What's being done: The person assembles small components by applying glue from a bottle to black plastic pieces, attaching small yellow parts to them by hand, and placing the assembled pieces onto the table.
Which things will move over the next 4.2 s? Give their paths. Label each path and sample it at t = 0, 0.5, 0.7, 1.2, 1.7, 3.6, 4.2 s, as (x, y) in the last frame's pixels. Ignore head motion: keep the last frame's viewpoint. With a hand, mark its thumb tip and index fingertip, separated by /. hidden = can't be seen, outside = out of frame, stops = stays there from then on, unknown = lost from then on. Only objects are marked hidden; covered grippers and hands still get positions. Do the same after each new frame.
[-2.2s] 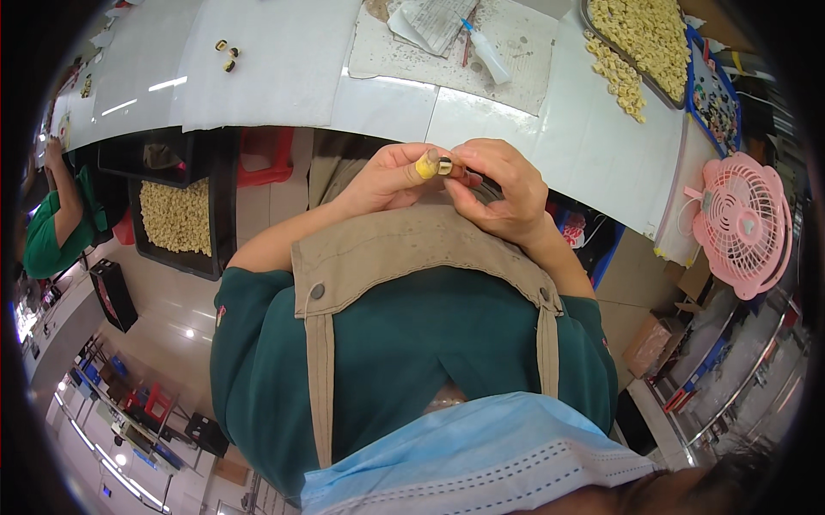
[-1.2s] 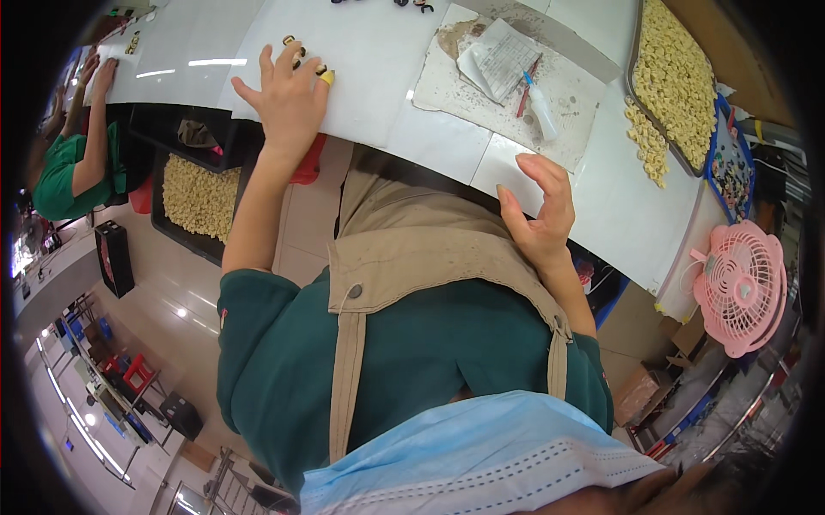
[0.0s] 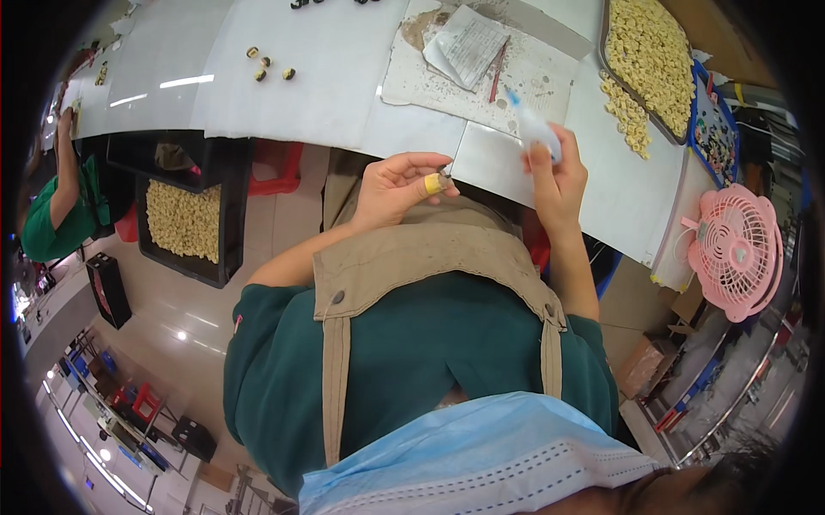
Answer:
white glue bottle with blue nozzle: (536, 131) (519, 222) (517, 223) (518, 220) (517, 229) (523, 89) (523, 89)
curved black plastic piece: (446, 170) (455, 185) (455, 187) (455, 188) (456, 189) (454, 174) (462, 173)
left hand: (437, 178)/(444, 156) (447, 197)/(458, 171) (448, 199)/(458, 173) (448, 200)/(458, 174) (447, 199)/(458, 173) (448, 185)/(458, 160) (453, 182)/(468, 161)
right hand: (529, 144)/(538, 131) (505, 219)/(522, 214) (501, 220)/(519, 215) (502, 218)/(519, 213) (500, 223)/(518, 221) (579, 95)/(581, 79) (500, 189)/(502, 174)

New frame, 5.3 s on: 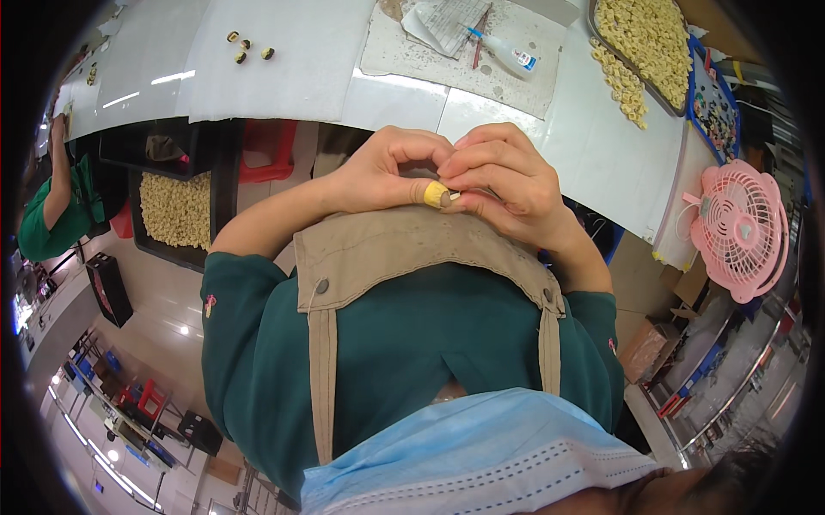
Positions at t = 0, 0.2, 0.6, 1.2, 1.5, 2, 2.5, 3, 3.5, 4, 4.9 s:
white glue bottle with blue nozzle: (508, 54) (508, 54) (508, 54) (508, 54) (508, 54) (508, 54) (508, 54) (508, 54) (508, 54) (509, 63) (515, 188)
bunch of assembled black and yellow pieces: (241, 46) (241, 46) (241, 46) (209, 41) (199, 39) (177, 38) stops
small yellow part: (454, 196) (452, 173) (453, 161) hidden hidden hidden hidden hidden hidden hidden hidden
pile of curved black plastic pieces: outside outside outside outside outside outside outside outside (303, 1) stops
curved black plastic piece: hidden hidden hidden hidden hidden hidden hidden hidden hidden (423, 122) (443, 155)
left hand: (445, 208)/(455, 188) (440, 165)/(464, 165) (438, 151)/(466, 156) (248, 31)/(242, 22) (188, 22)/(186, 16) (238, 3)/outside outside (296, 11)/(291, 6) outside (415, 126)/(428, 105) (437, 166)/(446, 146)
right hand: (453, 201)/(456, 181) (451, 190)/(463, 159) (464, 169)/(479, 140) (459, 149)/(463, 123) (456, 135)/(453, 121) unknown

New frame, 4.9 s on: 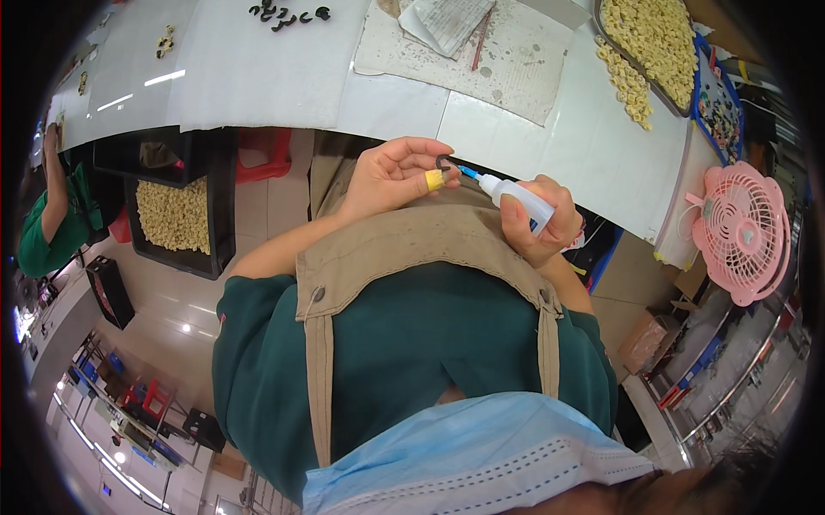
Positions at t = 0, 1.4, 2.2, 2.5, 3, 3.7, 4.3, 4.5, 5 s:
white glue bottle with blue nozzle: (518, 200) (513, 201) (511, 53) stops
curved black plastic piece: (443, 162) hidden hidden (446, 155) (451, 156) (450, 197) (447, 164) (450, 162) (431, 149)
small yellow part: hidden hidden hidden hidden (463, 166) (455, 198) (448, 167) (451, 165) (431, 150)
right hand: (500, 196)/(522, 188) (498, 197)/(518, 191) (625, 95)/(633, 91) (615, 105)/(618, 96) (470, 171)/(468, 148) (453, 202)/(453, 184) (457, 178)/(465, 156) (465, 172)/(470, 154) (451, 170)/(453, 145)

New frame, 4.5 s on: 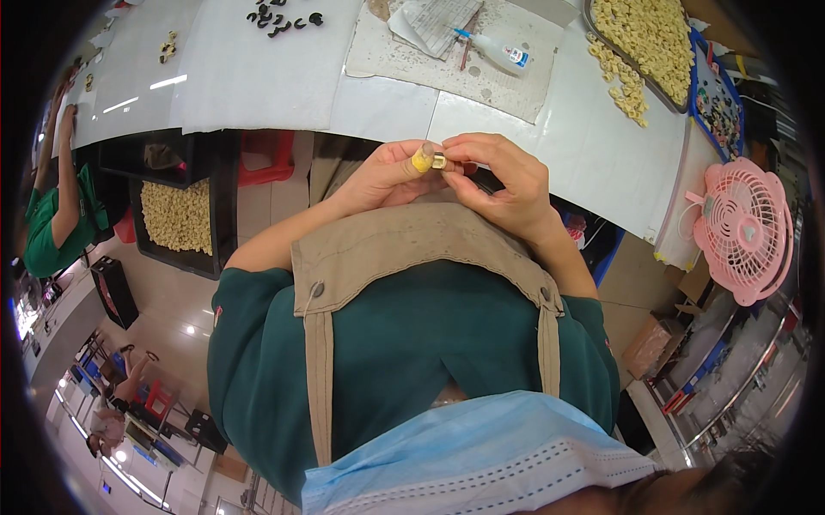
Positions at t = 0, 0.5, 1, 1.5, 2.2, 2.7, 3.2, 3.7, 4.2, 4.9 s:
white glue bottle with blue nozzle: (499, 51) (499, 51) (499, 51) (499, 51) (513, 120) (513, 186) (493, 193) (494, 196) (495, 198) (538, 76)
curved black plastic piece: (438, 160) (419, 147) hidden hidden hidden hidden hidden hidden hidden hidden
small yellow part: (440, 162) (419, 148) hidden hidden hidden hidden hidden hidden hidden hidden
curved black plastic piece: hidden hidden hidden (248, 15) (430, 149) (431, 154) (430, 161) (431, 161) (430, 160) (425, 155)
left hand: (423, 150)/(452, 158) (408, 143)/(424, 144) (182, 48)/(178, 32) (241, 28)/(244, 10) (426, 151)/(433, 137) (428, 164)/(435, 142) (424, 173)/(434, 149) (425, 172)/(435, 149) (424, 172)/(432, 147) (420, 166)/(426, 142)
right hand: (454, 169)/(457, 150) (440, 167)/(440, 142) (463, 143)/(462, 122) (518, 80)/(518, 67) (506, 130)/(516, 119) (502, 185)/(514, 174) (478, 191)/(497, 186) unknown

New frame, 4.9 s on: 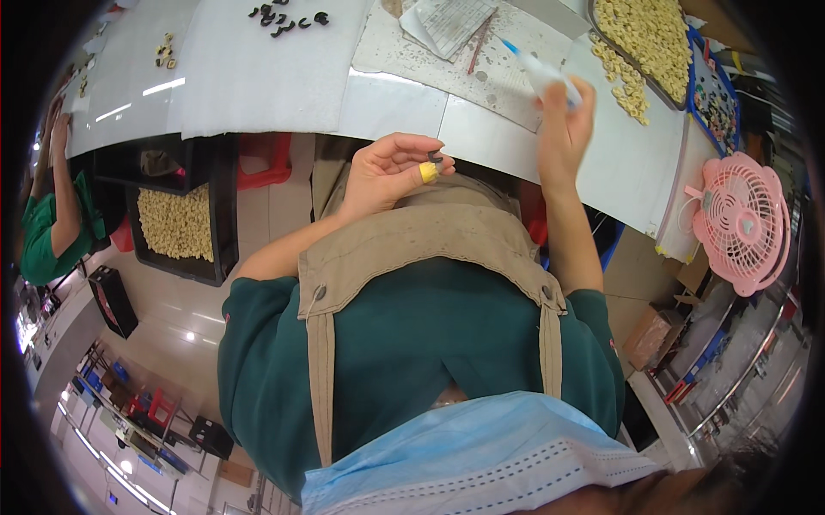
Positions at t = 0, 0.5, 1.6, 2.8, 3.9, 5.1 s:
white glue bottle with blue nozzle: (548, 79) (496, 53) (496, 53) (496, 53) (496, 53) (515, 58)
curved black plastic piece: (436, 157) (436, 153) (452, 169) (451, 169) hidden hidden
small yellow part: hidden (633, 97) (454, 170) (451, 171) hidden hidden
left hand: (432, 168)/(436, 144) (431, 166)/(438, 140) (439, 170)/(453, 158) (436, 158)/(468, 163) (197, 47)/(192, 40) (359, 94)/(358, 72)
right hand: (556, 83)/(552, 78) (623, 87)/(629, 84) (457, 182)/(456, 153) (462, 178)/(487, 156) (480, 139)/(491, 117) (506, 76)/(517, 65)

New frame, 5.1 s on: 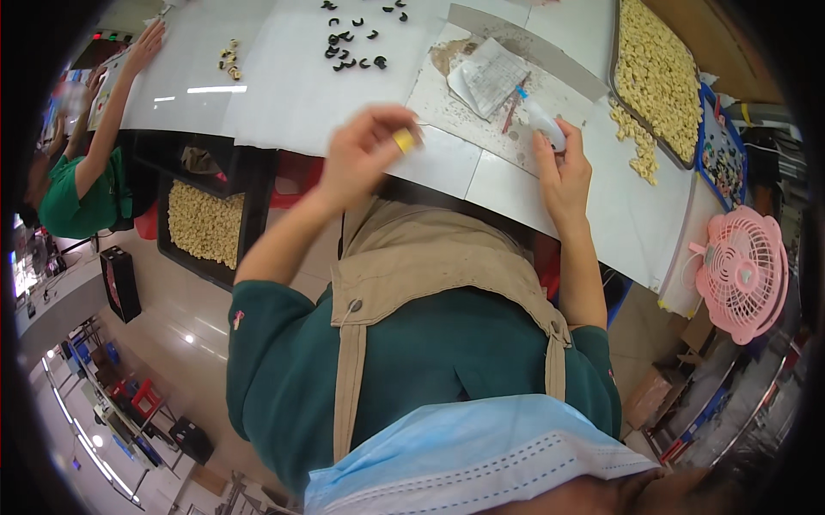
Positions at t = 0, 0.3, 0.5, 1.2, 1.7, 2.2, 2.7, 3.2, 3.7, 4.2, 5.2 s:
white glue bottle with blue nozzle: (543, 121) (539, 203) (534, 234) (519, 241) (521, 245) (523, 243) (543, 122) stops
curved black plastic piece: hidden (459, 194) (463, 202) (464, 210) (464, 208) (462, 207) (454, 200) (462, 202) (472, 204) (471, 235) (470, 215)
small yellow part: hidden hidden hidden hidden hidden hidden hidden hidden (482, 209) (475, 236) (470, 218)
left hand: (407, 139)/(408, 119) (455, 207)/(459, 184) (457, 213)/(462, 190) (458, 221)/(464, 198) (456, 221)/(462, 198) (454, 219)/(461, 196) (449, 215)/(453, 190) (454, 216)/(462, 188) (461, 209)/(471, 195) (468, 234)/(479, 220) (460, 208)/(481, 214)
right hand: (533, 137)/(544, 127) (541, 207)/(543, 198) (521, 231)/(537, 224) (503, 236)/(522, 235) (503, 242)/(524, 241) (505, 240)/(525, 238) (540, 118)/(556, 119) (602, 138)/(609, 136) (487, 214)/(483, 192) (477, 242)/(479, 224) (483, 223)/(488, 201)

